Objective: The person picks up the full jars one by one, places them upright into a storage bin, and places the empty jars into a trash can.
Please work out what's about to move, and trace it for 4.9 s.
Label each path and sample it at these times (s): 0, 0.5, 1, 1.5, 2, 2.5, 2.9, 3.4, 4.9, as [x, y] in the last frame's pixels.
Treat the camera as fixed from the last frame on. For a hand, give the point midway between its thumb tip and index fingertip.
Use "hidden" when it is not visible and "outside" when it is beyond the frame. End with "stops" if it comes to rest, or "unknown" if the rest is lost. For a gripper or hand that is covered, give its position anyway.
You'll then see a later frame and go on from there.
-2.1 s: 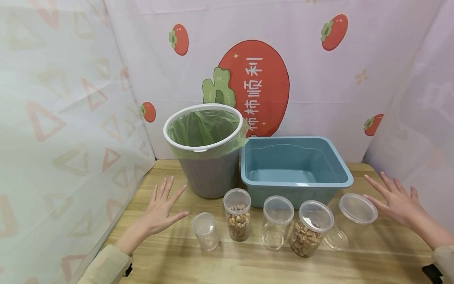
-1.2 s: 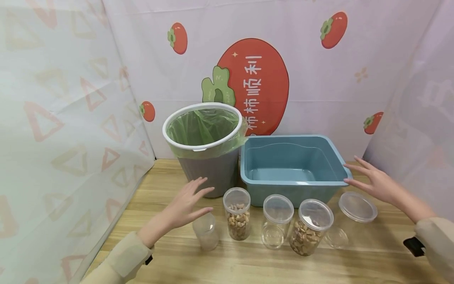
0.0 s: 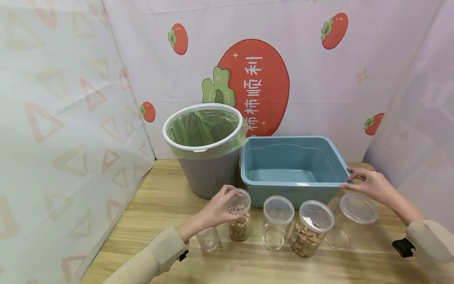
slim clear jar of nuts: [238, 216] [238, 214] [234, 195] [235, 171] [248, 149] [265, 148] [267, 157] [264, 164] [264, 171]
left hand: [244, 209] [242, 204] [236, 181] [238, 150] [255, 126] [273, 128] [276, 141] [274, 152] [272, 165]

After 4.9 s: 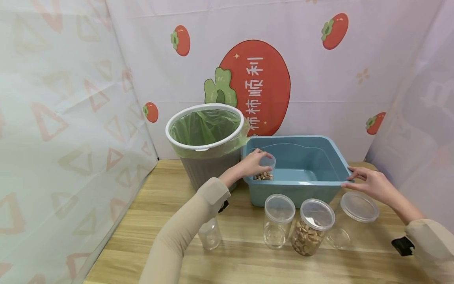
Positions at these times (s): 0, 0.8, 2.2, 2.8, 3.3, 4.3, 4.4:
wide clear jar of nuts: [311, 229] [311, 229] [312, 230] [314, 232] [319, 226] [317, 177] [317, 173]
left hand: [273, 164] [299, 187] [332, 224] [332, 226] [337, 216] [334, 157] [333, 150]

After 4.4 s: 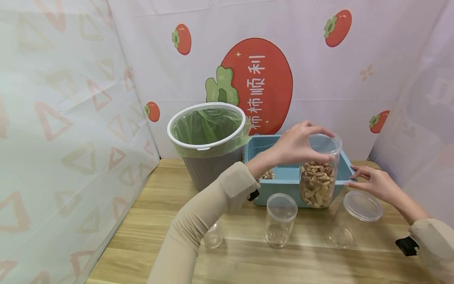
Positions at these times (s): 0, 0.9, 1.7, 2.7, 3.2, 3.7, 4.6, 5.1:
wide clear jar of nuts: [320, 172] [303, 150] [297, 163] [294, 170] stops
left hand: [336, 149] [316, 129] [310, 155] [306, 169] [301, 170] [288, 167] [219, 147] [199, 146]
right hand: [352, 184] [352, 184] [352, 185] [351, 185] [352, 183] [354, 181] [359, 196] [360, 201]

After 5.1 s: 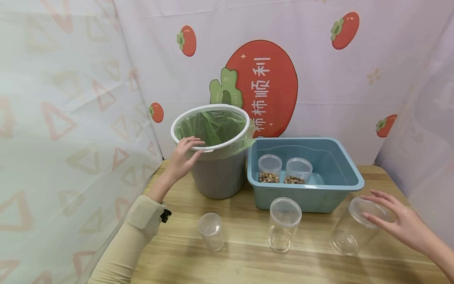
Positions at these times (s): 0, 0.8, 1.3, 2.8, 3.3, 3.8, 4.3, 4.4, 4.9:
large empty clear lidded jar: [358, 226] [358, 227] [357, 225] [358, 174] [321, 136] [285, 107] [254, 99] [249, 101] [230, 116]
right hand: [366, 207] [362, 211] [360, 208] [385, 150] [348, 111] [310, 77] [271, 70] [264, 72] [239, 89]

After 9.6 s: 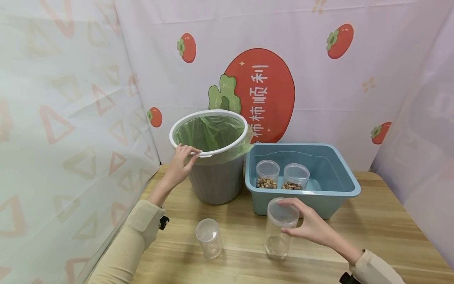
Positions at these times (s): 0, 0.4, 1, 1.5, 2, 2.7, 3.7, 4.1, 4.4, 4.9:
medium empty clear lidded jar: [281, 229] [281, 218] [276, 194] [274, 166] [271, 140] [251, 110] [232, 127] [215, 144] stops
right hand: [281, 217] [286, 203] [289, 177] [295, 147] [299, 118] [274, 89] [237, 108] [231, 119] [230, 132] [227, 158]

